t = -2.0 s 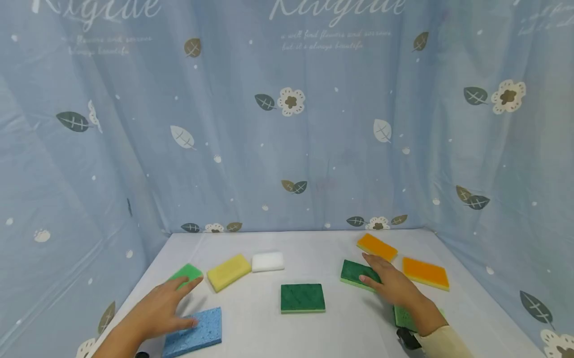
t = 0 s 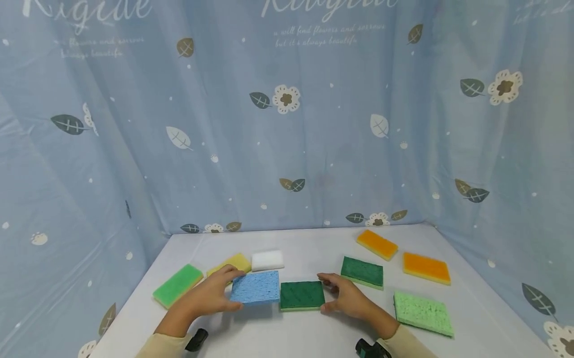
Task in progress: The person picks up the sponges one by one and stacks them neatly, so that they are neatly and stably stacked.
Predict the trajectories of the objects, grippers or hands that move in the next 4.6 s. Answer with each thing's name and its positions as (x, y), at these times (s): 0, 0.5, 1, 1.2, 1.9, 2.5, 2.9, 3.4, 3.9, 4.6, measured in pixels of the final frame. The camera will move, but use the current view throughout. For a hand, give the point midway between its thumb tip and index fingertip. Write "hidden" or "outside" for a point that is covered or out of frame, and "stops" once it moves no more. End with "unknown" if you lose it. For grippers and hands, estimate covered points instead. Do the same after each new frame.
blue sponge: (255, 288) (275, 284) (294, 288) (295, 289) (302, 289) (303, 289) (302, 289) (303, 294) stops
left hand: (242, 292) (263, 288) (282, 291) (284, 291) (290, 293) (291, 294) (289, 294) (276, 279) (260, 264) (260, 264)

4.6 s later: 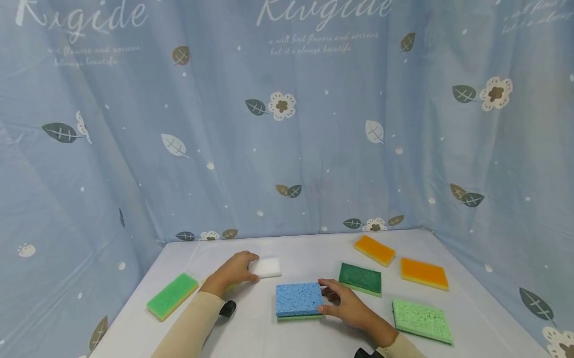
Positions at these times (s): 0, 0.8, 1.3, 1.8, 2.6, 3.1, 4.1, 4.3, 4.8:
white sponge: (265, 267) (274, 267) (285, 273) (297, 283) (304, 293) stops
left hand: (256, 272) (265, 273) (276, 280) (289, 289) (296, 299) stops

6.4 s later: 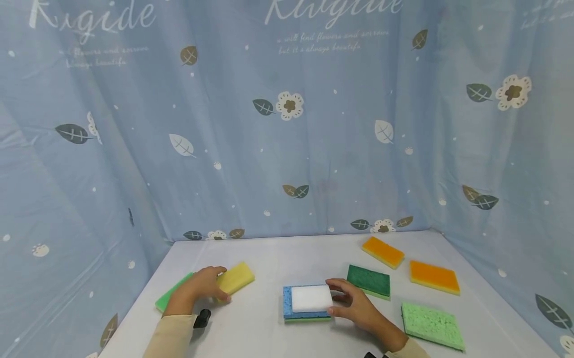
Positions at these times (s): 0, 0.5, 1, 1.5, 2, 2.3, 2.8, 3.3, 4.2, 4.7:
yellow sponge: (233, 279) (243, 273) (263, 268) (272, 272) (287, 279) (295, 282) (306, 289) stops
left hand: (223, 288) (232, 280) (252, 275) (262, 278) (276, 284) (285, 287) (296, 294) stops

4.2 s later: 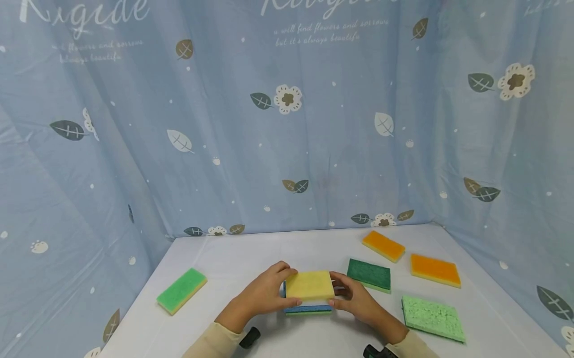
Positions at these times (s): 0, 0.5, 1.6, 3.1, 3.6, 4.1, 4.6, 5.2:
bright green and yellow sponge: (182, 290) (182, 290) (182, 290) (182, 290) (186, 289) (194, 280) (211, 273) (227, 272)
left hand: (298, 291) (297, 290) (297, 291) (198, 278) (174, 297) (181, 287) (199, 283) (215, 278)

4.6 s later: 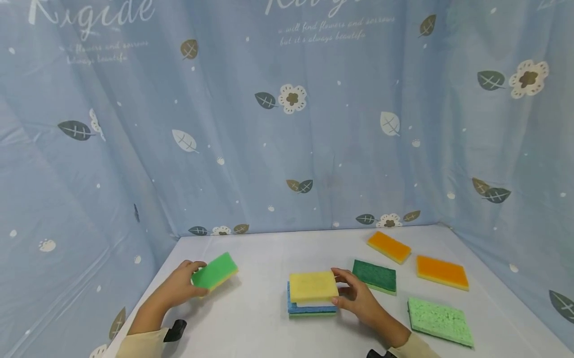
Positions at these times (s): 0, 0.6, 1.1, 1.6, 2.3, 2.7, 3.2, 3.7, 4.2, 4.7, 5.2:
bright green and yellow sponge: (214, 273) (230, 272) (249, 265) (266, 267) (284, 266) (294, 266) (306, 269) (311, 275) (313, 279) stops
left hand: (203, 282) (219, 278) (236, 271) (252, 273) (271, 271) (280, 267) (292, 274) (297, 279) (300, 282) stops

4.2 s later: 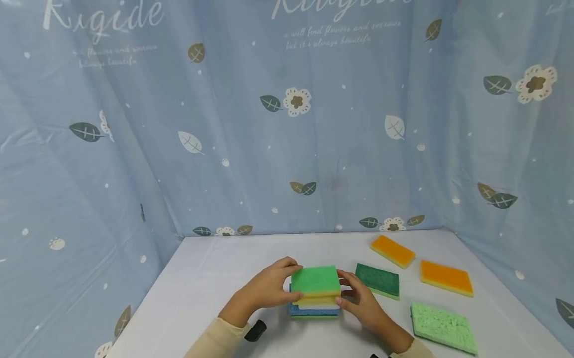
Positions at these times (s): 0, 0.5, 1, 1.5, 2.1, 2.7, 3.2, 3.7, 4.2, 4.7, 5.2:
dark green scouring sponge: (378, 280) (378, 280) (378, 280) (378, 280) (378, 280) (378, 280) (378, 280) (375, 281) (375, 280) (373, 272) (366, 262)
right hand: (334, 285) (334, 286) (334, 286) (334, 287) (334, 287) (344, 285) (368, 278) (380, 290) (382, 287) (380, 274) (374, 266)

